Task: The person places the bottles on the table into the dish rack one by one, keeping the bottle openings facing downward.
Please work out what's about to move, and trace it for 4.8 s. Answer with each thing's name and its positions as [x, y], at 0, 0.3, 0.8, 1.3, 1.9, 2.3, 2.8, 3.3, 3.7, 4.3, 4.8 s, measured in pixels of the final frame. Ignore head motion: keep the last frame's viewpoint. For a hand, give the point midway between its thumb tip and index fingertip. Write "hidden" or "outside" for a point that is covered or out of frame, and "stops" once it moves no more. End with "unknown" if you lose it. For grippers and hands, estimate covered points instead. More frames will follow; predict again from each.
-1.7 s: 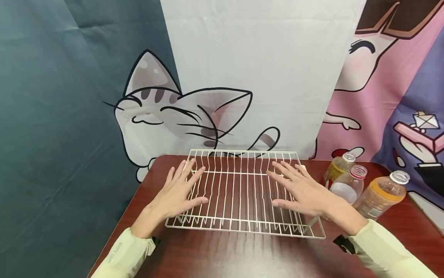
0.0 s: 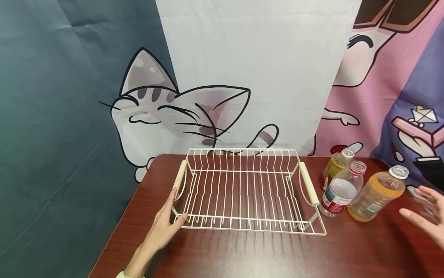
clear plastic bottle with orange bands: [375, 195] [375, 195] [377, 194] [376, 194] [390, 187] [412, 173] [415, 155] [369, 152] [335, 151] [286, 159] [268, 170]

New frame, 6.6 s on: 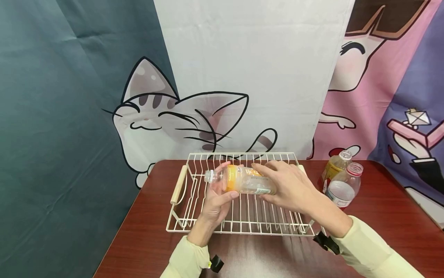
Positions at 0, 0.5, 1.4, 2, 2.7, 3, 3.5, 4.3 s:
clear plastic bottle with orange bands: [246, 180] [248, 178] [244, 172] [251, 173] [254, 172] [253, 170] [257, 166] [263, 147]
left hand: [234, 180] [225, 178] [216, 173] [223, 175] [225, 173] [225, 172] [218, 171] [198, 182]
right hand: [256, 182] [264, 178] [272, 178] [268, 177] [271, 174] [271, 172] [275, 166] [279, 145]

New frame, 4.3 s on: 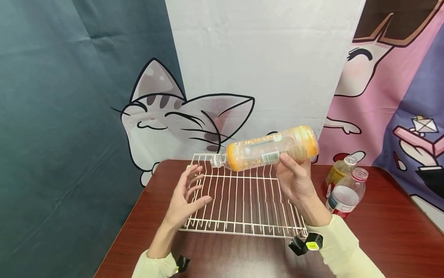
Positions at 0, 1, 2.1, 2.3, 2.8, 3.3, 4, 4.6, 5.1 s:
clear plastic bottle with orange bands: [268, 149] [240, 146] [234, 166] stops
left hand: [203, 182] [187, 206] stops
right hand: [285, 147] [248, 134] [233, 151] [235, 153] [235, 158] [235, 159] [261, 139] [338, 129] [383, 176]

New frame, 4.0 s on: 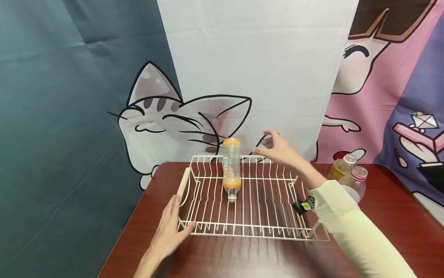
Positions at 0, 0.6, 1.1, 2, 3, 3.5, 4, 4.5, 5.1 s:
clear water bottle with red and white label: [351, 190] [351, 190] [351, 190] [345, 197] [350, 190] [356, 167] [336, 158] [308, 154] [279, 159]
right hand: [258, 140] [335, 128] [383, 175] [348, 202] [347, 195] [352, 175] [334, 158] [307, 156] [282, 162]

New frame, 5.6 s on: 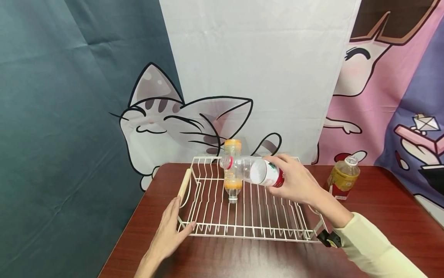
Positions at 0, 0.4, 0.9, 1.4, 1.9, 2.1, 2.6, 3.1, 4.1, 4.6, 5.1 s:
clear water bottle with red and white label: [261, 171] [254, 178] [250, 178] [247, 183] [245, 186] [244, 186] [240, 184] [239, 178] [245, 177] [248, 175] [271, 157]
left hand: [185, 210] [182, 202] [206, 190] [227, 183] [233, 184] [232, 185] [225, 183] [217, 180] [223, 179] [226, 179] [212, 189]
right hand: [265, 175] [258, 181] [255, 181] [251, 184] [249, 188] [248, 188] [257, 180] [276, 174] [258, 179] [265, 174] [288, 153]

